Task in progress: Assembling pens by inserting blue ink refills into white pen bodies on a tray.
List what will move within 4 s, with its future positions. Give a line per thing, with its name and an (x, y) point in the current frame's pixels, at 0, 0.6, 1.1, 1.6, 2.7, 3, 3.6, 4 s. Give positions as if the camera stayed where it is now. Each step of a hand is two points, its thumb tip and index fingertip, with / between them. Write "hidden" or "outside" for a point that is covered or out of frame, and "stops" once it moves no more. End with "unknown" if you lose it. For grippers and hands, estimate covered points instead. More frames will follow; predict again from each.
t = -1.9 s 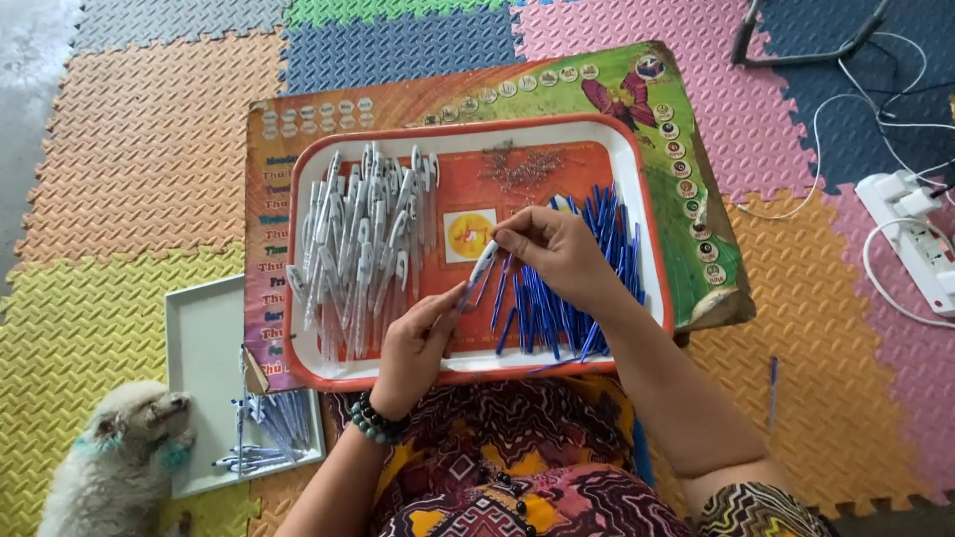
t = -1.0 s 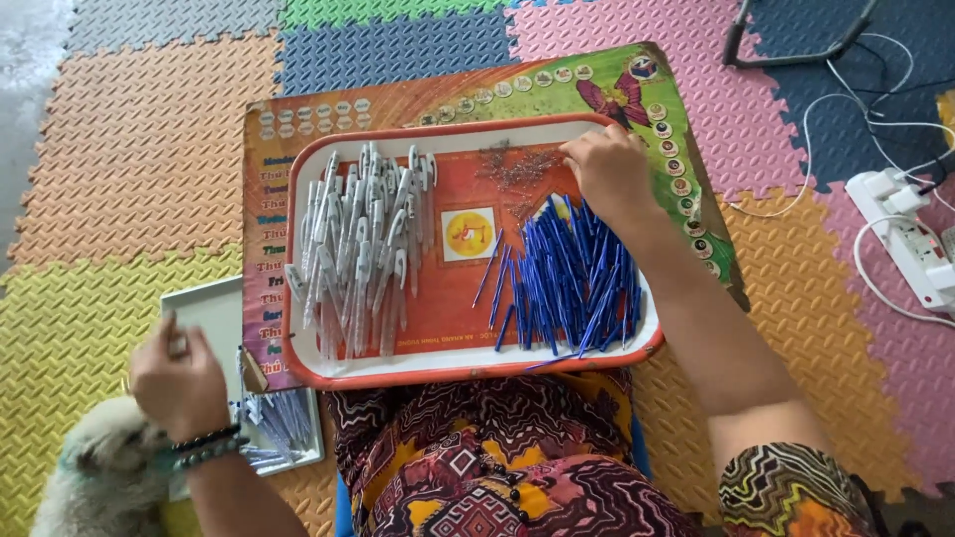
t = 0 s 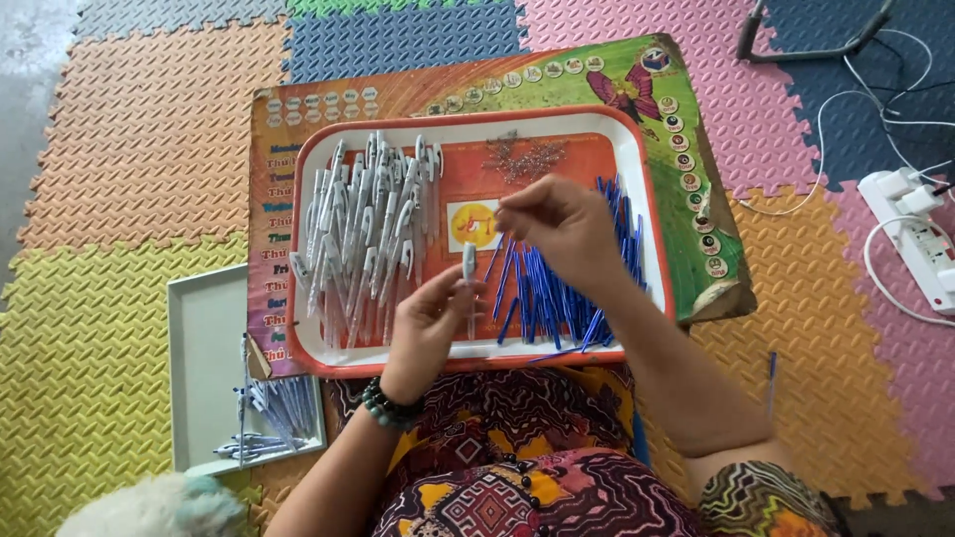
pile of blue ink refills: (567, 283) (567, 283) (567, 283) (561, 259) (501, 232) stops
blue ink refill: hidden hidden hidden hidden hidden hidden (587, 254) (563, 242)
left hand: (468, 293)/(471, 267) (476, 300)/(480, 273) (476, 300)/(480, 273) (475, 297)/(478, 270) (470, 296)/(473, 270) (456, 289)/(457, 264) (457, 294)/(457, 261) (478, 311)/(487, 282)
right hand: (499, 219)/(504, 206) (484, 238)/(490, 229) (507, 266)/(499, 231) (545, 328)/(554, 259) (554, 261)/(545, 259) (610, 338)/(606, 284) (619, 262)/(622, 253) (607, 235)/(598, 234)

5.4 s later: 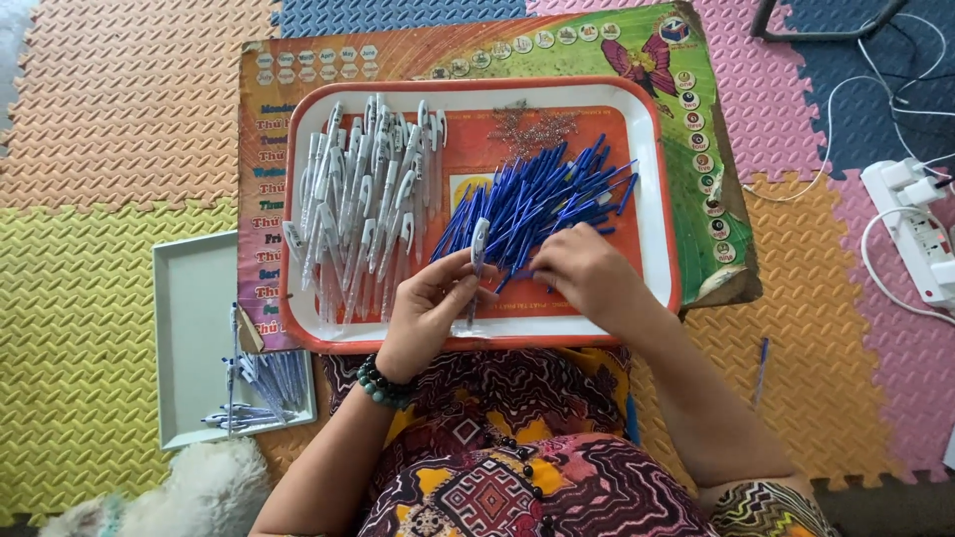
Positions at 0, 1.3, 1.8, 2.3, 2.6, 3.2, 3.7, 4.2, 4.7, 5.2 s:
white pen with clear barrel: (476, 265) (491, 275) (492, 273) (496, 273) (495, 271) (163, 251) hidden hidden hidden hidden
white pen with clear barrel: hidden hidden hidden hidden (402, 255) (402, 255) (402, 255) (399, 240) (396, 226) (464, 231)
blue ink refill: (515, 273) (510, 239) (494, 272) (496, 273) (495, 271) hidden hidden hidden hidden hidden
left hand: (475, 280)/(480, 248) (483, 293)/(491, 262) (483, 293)/(493, 262) (486, 294)/(494, 265) (485, 293)/(496, 266) (205, 283)/(191, 262) (184, 337)/(170, 333) (418, 260)/(422, 247) (409, 261)/(404, 234) (489, 247)/(487, 217)
right hand: (531, 272)/(536, 269) (526, 218)/(515, 208) (524, 227)/(511, 227) (516, 229)/(515, 242) (519, 228)/(509, 231) (577, 141)/(575, 140) (571, 121)/(589, 119) (586, 139)/(585, 124) (570, 175)/(566, 159) (534, 211)/(531, 203)

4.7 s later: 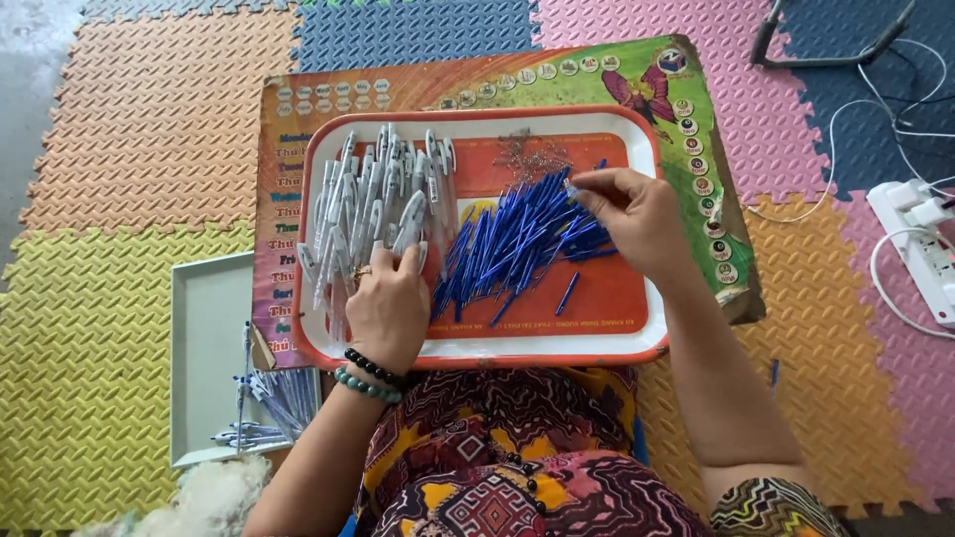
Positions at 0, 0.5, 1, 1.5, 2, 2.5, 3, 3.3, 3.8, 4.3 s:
white pen with clear barrel: (406, 246) (470, 250) (490, 269) (496, 280) (487, 275) (493, 278) (494, 285) (497, 285) (481, 284) (484, 288)
blue ink refill: hidden hidden hidden hidden (566, 223) (552, 228) (548, 233) (525, 262) hidden hidden
blue ink refill: (567, 292) (567, 292) (567, 292) (567, 292) (567, 292) (567, 292) (567, 292) (567, 292) (570, 296) (564, 218)
left hand: (417, 280)/(413, 254) (494, 266)/(492, 237) (488, 270)/(505, 258) (491, 283)/(505, 261) (483, 288)/(491, 258) (486, 293)/(494, 264) (485, 297)/(496, 271) (491, 298)/(502, 274) (473, 298)/(483, 270) (475, 302)/(486, 279)
right hand: (572, 197)/(568, 182) (537, 231)/(534, 224) (538, 229)/(528, 222) (526, 257)/(514, 250) (565, 234)/(565, 231) (571, 215)/(570, 213) (582, 213)/(563, 216) (551, 252)/(526, 249) (575, 291)/(578, 288) (554, 242)/(554, 217)

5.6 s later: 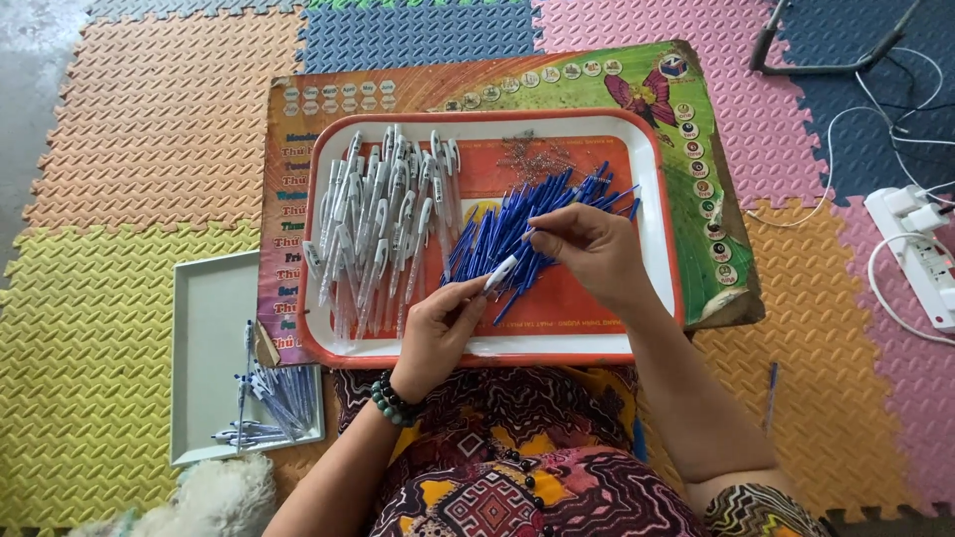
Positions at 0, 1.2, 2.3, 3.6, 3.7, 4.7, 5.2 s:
blue ink refill: (525, 239) (502, 273) hidden hidden hidden hidden hidden
left hand: (482, 300)/(491, 280) (478, 299)/(488, 282) (352, 274)/(353, 258) (498, 305)/(496, 271) stops
right hand: (536, 236)/(530, 221) (522, 257)/(513, 250) (572, 185)/(577, 177) (517, 238)/(514, 219) (518, 237)/(516, 219) (516, 243)/(512, 232) (566, 201)/(562, 188)

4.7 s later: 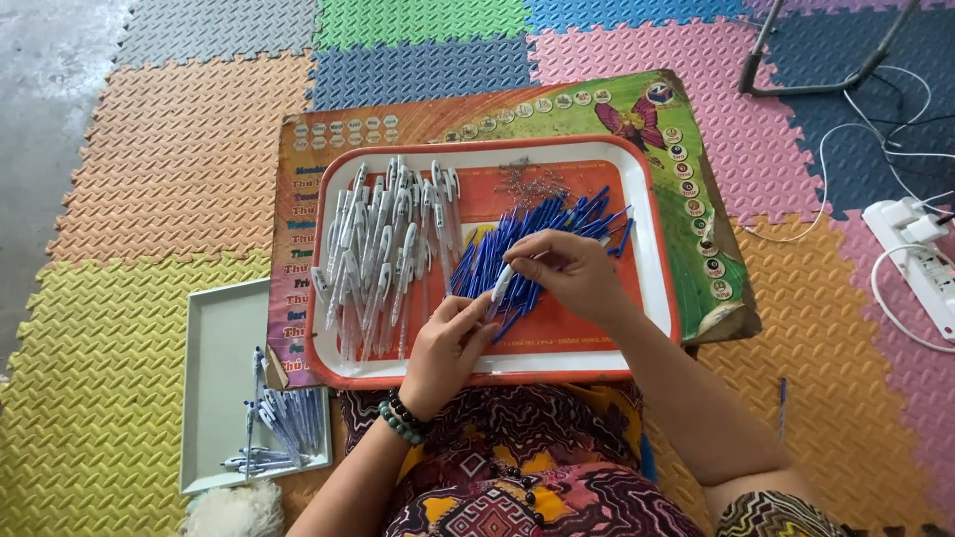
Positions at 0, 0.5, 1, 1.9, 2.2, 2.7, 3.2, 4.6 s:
white pen with clear barrel: (497, 294) (491, 292) (487, 286) (481, 283) (484, 280) (496, 292) (499, 298) (490, 288)
blue ink refill: hidden hidden hidden (517, 263) (525, 233) (548, 223) (551, 216) (517, 243)
left hand: (495, 327)/(493, 292) (494, 322)/(487, 289) (490, 318)/(482, 293) (486, 313)/(480, 291) (480, 314)/(478, 287) (487, 319)/(489, 296) (492, 326)/(496, 303) (486, 319)/(485, 296)
right hand: (511, 262)/(507, 253) (559, 222)/(556, 209) (514, 265)/(513, 259) (519, 256)/(523, 252) (539, 228)/(534, 224) (536, 235)/(534, 228) (541, 237)/(579, 164) (521, 257)/(512, 227)

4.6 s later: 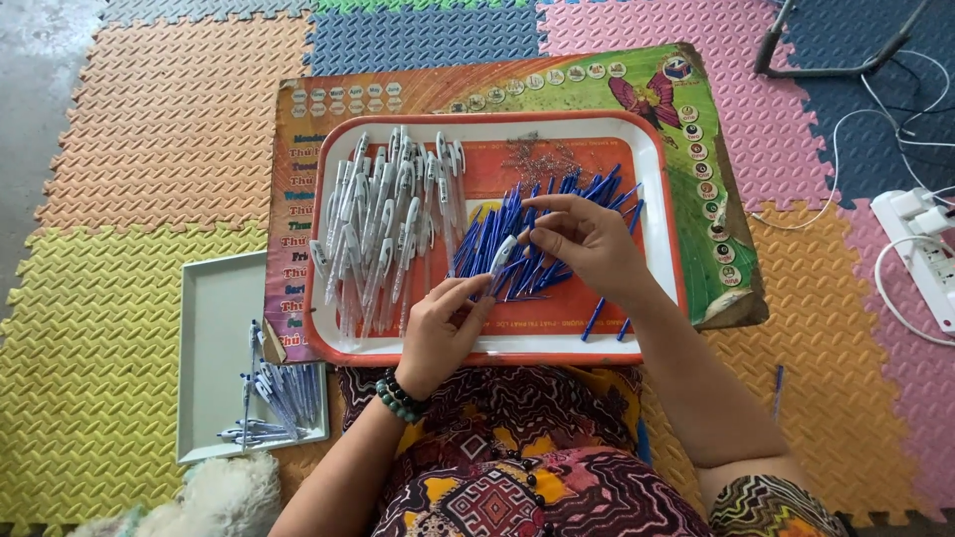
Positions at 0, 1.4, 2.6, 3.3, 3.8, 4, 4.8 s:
white pen with clear barrel: (497, 267) (499, 268) (500, 268) (500, 270) (459, 260) (224, 254) hidden
blue ink refill: (527, 221) (517, 249) (500, 268) (500, 270) hidden hidden hidden
left hand: (492, 299)/(491, 276) (486, 296)/(490, 272) (482, 295)/(488, 275) (484, 294)/(489, 277) (444, 288)/(451, 267) (249, 278)/(227, 263) (372, 255)/(369, 247)
right hand: (531, 235)/(522, 204) (544, 227)/(529, 223) (532, 234)/(527, 230) (529, 239)/(527, 235) (561, 195)/(554, 195) (583, 172)/(585, 163) (566, 177)/(573, 176)

